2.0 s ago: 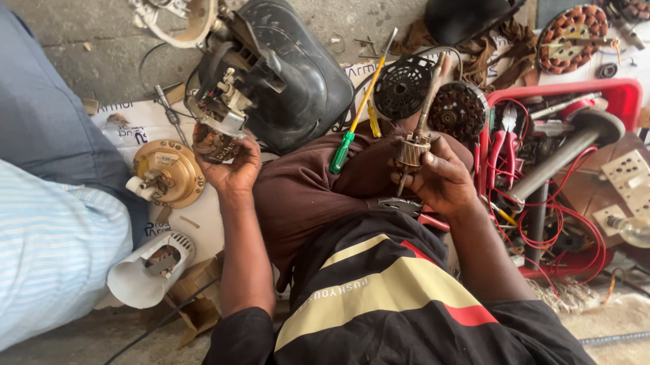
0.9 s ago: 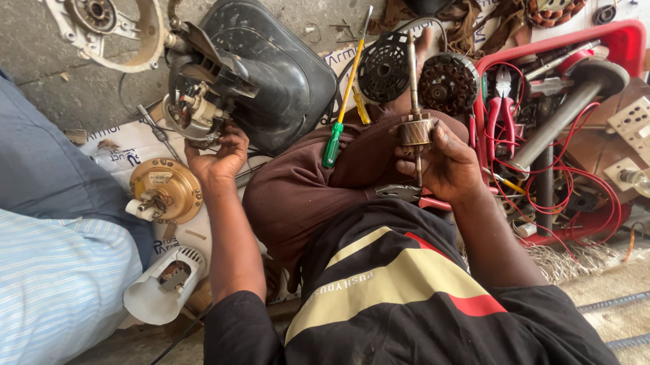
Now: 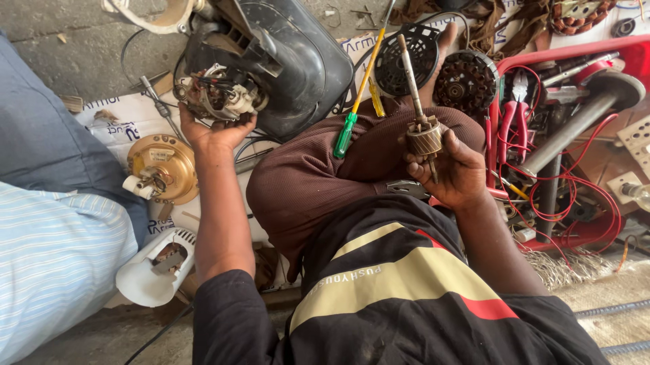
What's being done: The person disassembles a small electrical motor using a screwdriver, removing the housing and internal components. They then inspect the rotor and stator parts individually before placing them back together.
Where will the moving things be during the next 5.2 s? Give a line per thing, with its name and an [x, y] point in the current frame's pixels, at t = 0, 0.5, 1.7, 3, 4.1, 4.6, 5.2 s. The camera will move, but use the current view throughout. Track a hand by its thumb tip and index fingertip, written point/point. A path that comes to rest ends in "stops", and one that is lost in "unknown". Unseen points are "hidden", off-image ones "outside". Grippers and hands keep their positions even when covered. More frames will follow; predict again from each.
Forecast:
metal motor rotor with long shaft: [425, 139] [399, 155] [387, 176] [350, 157] [358, 140] [350, 144] [347, 141]
fan motor stator with white gearbox: [217, 97] [219, 111] stops
left hand: [179, 104]/[211, 87] [241, 157]/[256, 149] [387, 190]/[384, 156] [346, 167]/[336, 141] [348, 151]/[337, 126] [341, 149]/[334, 131] [344, 161]/[326, 125]
right hand: [453, 132]/[421, 123] [411, 176]/[400, 141] [398, 188]/[389, 171] [365, 170]/[350, 151] [380, 146]/[368, 130] [364, 159]/[368, 143] [366, 152]/[365, 140]

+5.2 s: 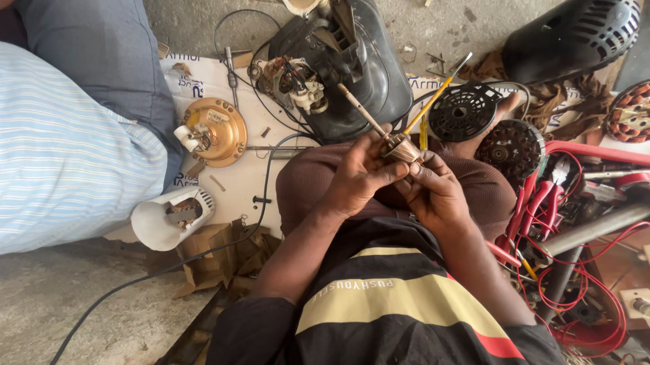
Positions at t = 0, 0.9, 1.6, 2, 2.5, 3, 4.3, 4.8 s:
metal motor rotor with long shaft: [403, 150] [386, 151] [342, 147] [335, 140] [324, 141] [218, 121] [287, 147] [302, 141]
small yellow-handled screwdriver: [424, 133] [424, 133] [424, 133] [424, 133] [424, 133] [424, 133] [430, 124] [417, 151]
left hand: [397, 166]/[389, 129] [375, 166]/[368, 122] [342, 140]/[338, 123] [334, 136]/[326, 113] [325, 136]/[317, 117] [223, 130]/[199, 106] [270, 124]/[277, 125] [282, 109]/[295, 114]
right hand: [416, 167]/[418, 157] [397, 171]/[398, 157] [349, 171]/[365, 158] [349, 165]/[357, 151] [343, 172]/[352, 157] [342, 143]/[344, 134] [421, 132]/[440, 121] [435, 160]/[423, 151]

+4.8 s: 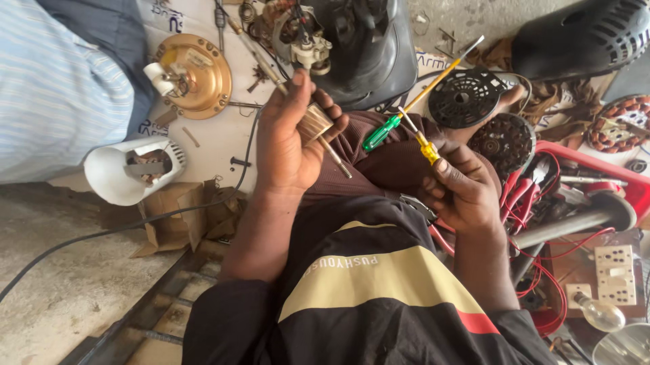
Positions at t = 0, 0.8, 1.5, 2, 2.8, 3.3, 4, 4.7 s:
metal motor rotor with long shaft: [313, 122] [318, 132] [325, 127] [333, 126] [332, 125] [330, 123] [330, 126] [325, 127]
small yellow-handled screwdriver: [428, 148] [372, 173] [376, 167] [378, 167] [382, 171] [378, 167] [375, 167] [374, 172]
left hand: [297, 81]/[310, 88] [303, 88]/[319, 98] [318, 91]/[327, 92] [325, 92]/[330, 88] [322, 88]/[326, 86] [319, 87]/[326, 85] [320, 89]/[328, 88] [313, 94]/[322, 92]
right hand: [443, 161]/[432, 150] [395, 180]/[379, 161] [396, 175]/[383, 157] [398, 170]/[383, 157] [400, 162]/[378, 155] [393, 169]/[380, 153] [395, 169]/[380, 156] [391, 179]/[381, 161]

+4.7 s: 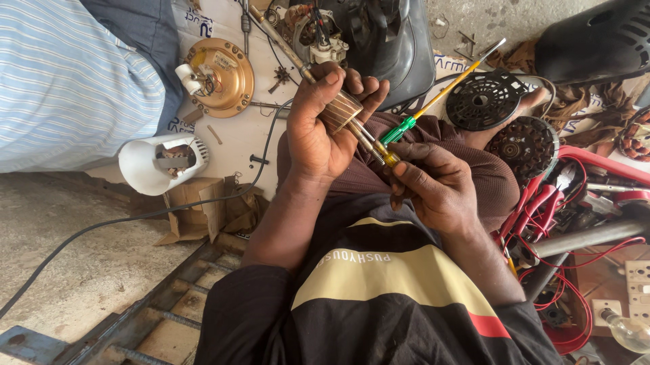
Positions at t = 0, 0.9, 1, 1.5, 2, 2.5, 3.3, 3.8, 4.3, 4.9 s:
metal motor rotor with long shaft: [340, 112] [325, 104] [324, 102] [320, 97] [320, 96] [318, 97] [323, 100] [324, 101] [361, 118] [406, 128]
small yellow-handled screwdriver: [388, 158] [382, 160] [384, 157] [373, 146] [368, 140] [376, 140] [381, 143] [383, 143] [414, 154] [382, 161]
left hand: [330, 79]/[339, 78] [303, 79]/[322, 79] [305, 77]/[323, 77] [301, 71]/[322, 56] [299, 69]/[313, 71] [301, 72]/[315, 74] [310, 76]/[323, 75] [312, 76]/[323, 77] [340, 105]/[360, 87] [412, 123]/[413, 108]
right hand: [405, 167]/[395, 150] [403, 168]/[391, 152] [403, 165]/[391, 149] [395, 148]/[379, 136] [391, 136]/[371, 136] [399, 127]/[385, 143] [401, 129]/[387, 146] [399, 131]/[387, 143] [427, 161]/[424, 151] [392, 151]/[409, 110]

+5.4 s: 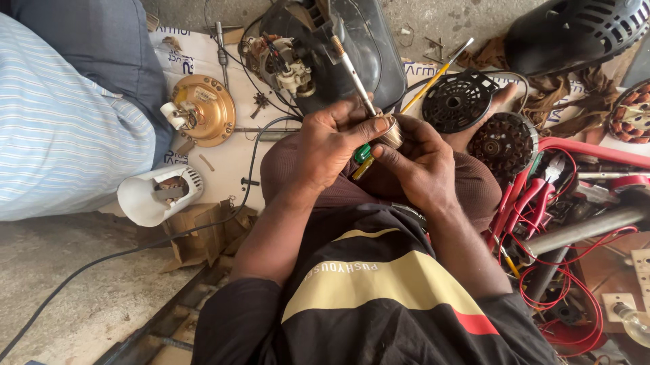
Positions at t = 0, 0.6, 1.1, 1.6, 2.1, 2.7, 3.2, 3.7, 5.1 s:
metal motor rotor with long shaft: [387, 131] [418, 133] [443, 135] [437, 137] [495, 30] [447, 1] outside [456, 3] [377, 117]
left hand: [380, 123]/[381, 103] [411, 125]/[409, 100] [427, 105]/[439, 98] [443, 121]/[444, 112] [293, 138]/[295, 137] [297, 142]/[297, 142] [299, 140]/[297, 139] [305, 144]/[303, 142] [380, 143]/[376, 104]
right hand: [379, 150]/[390, 119] [409, 150]/[413, 124] [450, 144]/[440, 120] [420, 151]/[418, 127] [486, 32]/[494, 11] [429, 12]/[446, 1] outside outside [433, 121]/[409, 73]

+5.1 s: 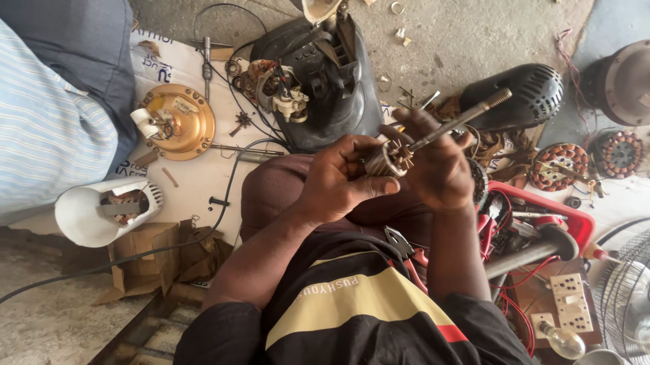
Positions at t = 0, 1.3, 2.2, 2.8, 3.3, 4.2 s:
metal motor rotor with long shaft: [387, 160] [294, 162] [300, 162] [303, 163] [314, 168] [307, 169]
small yellow-handled screwdriver: hidden [356, 183] [332, 177] [326, 181] stops
left hand: [390, 186]/[385, 147] [320, 172]/[307, 159] [323, 180]/[315, 158] [325, 176]/[316, 165] [333, 183]/[324, 174] [322, 192]/[320, 172]
right hand: [443, 171]/[419, 123] [365, 158]/[369, 158] [344, 181]/[339, 174] [331, 183]/[326, 175] [332, 180]/[327, 171] [334, 187]/[326, 178]

